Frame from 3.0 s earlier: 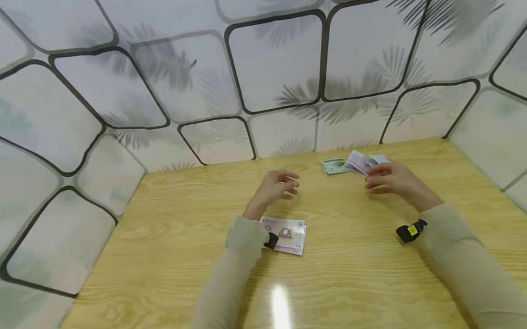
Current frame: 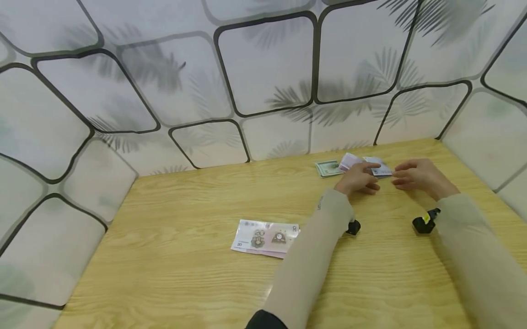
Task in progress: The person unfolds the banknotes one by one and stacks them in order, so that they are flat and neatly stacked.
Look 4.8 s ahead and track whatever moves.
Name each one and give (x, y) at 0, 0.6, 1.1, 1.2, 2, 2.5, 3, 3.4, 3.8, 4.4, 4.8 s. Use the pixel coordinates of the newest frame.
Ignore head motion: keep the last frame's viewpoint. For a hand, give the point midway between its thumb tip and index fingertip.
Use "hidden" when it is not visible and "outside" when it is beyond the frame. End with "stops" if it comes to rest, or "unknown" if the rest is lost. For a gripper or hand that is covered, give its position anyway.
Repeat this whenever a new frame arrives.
blue 10 banknote: (379, 167) (384, 167) (379, 174) (380, 174) (359, 169) (346, 170) (332, 172) (323, 173) (316, 176) (309, 180) (306, 182)
left hand: (378, 172) (379, 163) (375, 159) (370, 157) (336, 151) (319, 165) (307, 167) (298, 170) (291, 173) (285, 176) (280, 178)

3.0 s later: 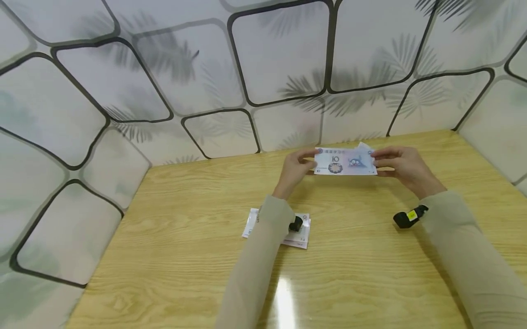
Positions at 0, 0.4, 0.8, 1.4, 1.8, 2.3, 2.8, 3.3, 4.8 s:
blue 10 banknote: (345, 162) (336, 163) (329, 166) (321, 169) (318, 171) (311, 176) (305, 182) (297, 190) (286, 204)
left hand: (318, 157) (309, 160) (302, 163) (296, 167) (291, 169) (285, 173) (279, 177) (272, 184) (261, 196)
right hand: (370, 158) (361, 159) (354, 162) (347, 166) (343, 169) (337, 174) (332, 181) (325, 189) (312, 206)

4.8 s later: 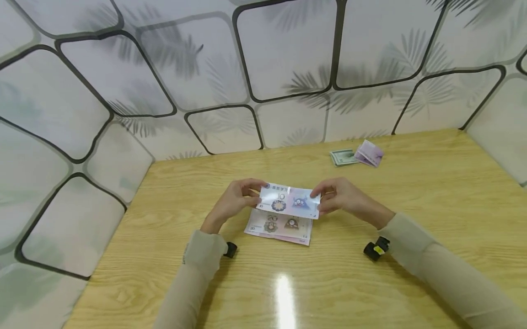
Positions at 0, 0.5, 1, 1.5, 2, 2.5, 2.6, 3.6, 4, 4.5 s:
blue 10 banknote: (289, 201) (281, 213) (278, 221) (272, 218) stops
left hand: (264, 193) (258, 199) (258, 207) (258, 200) (281, 188) (296, 173) (300, 171) (325, 162) (335, 160) (345, 162)
right hand: (315, 204) (307, 215) (305, 220) (317, 205) (343, 183) (362, 170) (364, 169) (380, 158) (385, 154) (383, 151)

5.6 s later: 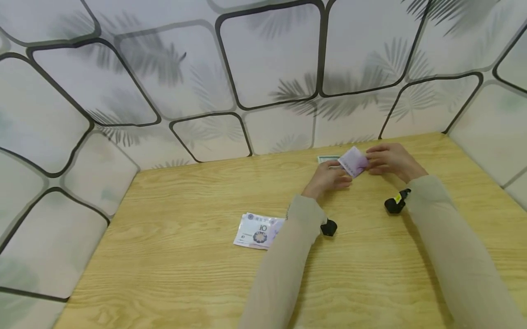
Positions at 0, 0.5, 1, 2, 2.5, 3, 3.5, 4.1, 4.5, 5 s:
purple 5 banknote: (354, 162) (357, 171) (355, 174) (341, 162) (335, 165) (329, 165) (321, 167) (313, 170) (309, 174) (304, 177)
left hand: (344, 167) (345, 167) (346, 170) (316, 160) (312, 164) (304, 165) (297, 167) (289, 171) (284, 173) (279, 177)
right hand: (365, 154) (364, 155) (363, 161) (363, 158) (357, 161) (351, 161) (344, 165) (337, 169) (333, 171) (329, 175)

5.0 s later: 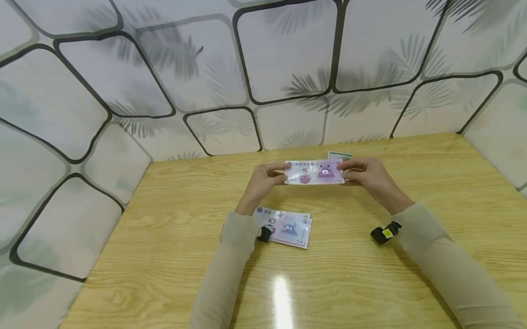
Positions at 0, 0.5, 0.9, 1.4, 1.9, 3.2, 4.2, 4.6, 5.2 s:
purple 5 banknote: (314, 172) (305, 178) (301, 182) (294, 189) (288, 197) (279, 223) (293, 227) stops
left hand: (289, 172) (281, 176) (276, 181) (271, 186) (265, 192) (259, 211) (290, 173) (306, 164) (313, 161)
right hand: (338, 171) (331, 176) (327, 181) (321, 189) (313, 199) (307, 223) (351, 164) (353, 161) (354, 159)

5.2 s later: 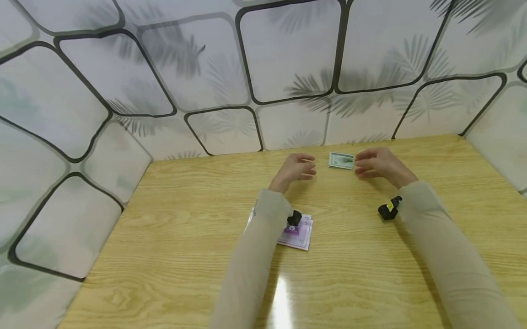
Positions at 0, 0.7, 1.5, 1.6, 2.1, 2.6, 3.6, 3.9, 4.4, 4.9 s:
green banknote: (342, 161) (342, 161) (338, 162) (337, 163) (338, 166) (342, 164) (326, 163) (323, 162) (319, 163) (316, 166)
left hand: (314, 162) (323, 161) (328, 161) (328, 162) (329, 160) (321, 163) (303, 161) (299, 161) (294, 162) (290, 166)
right hand: (355, 160) (356, 157) (350, 159) (348, 159) (344, 156) (348, 155) (345, 158) (343, 158) (341, 159) (339, 164)

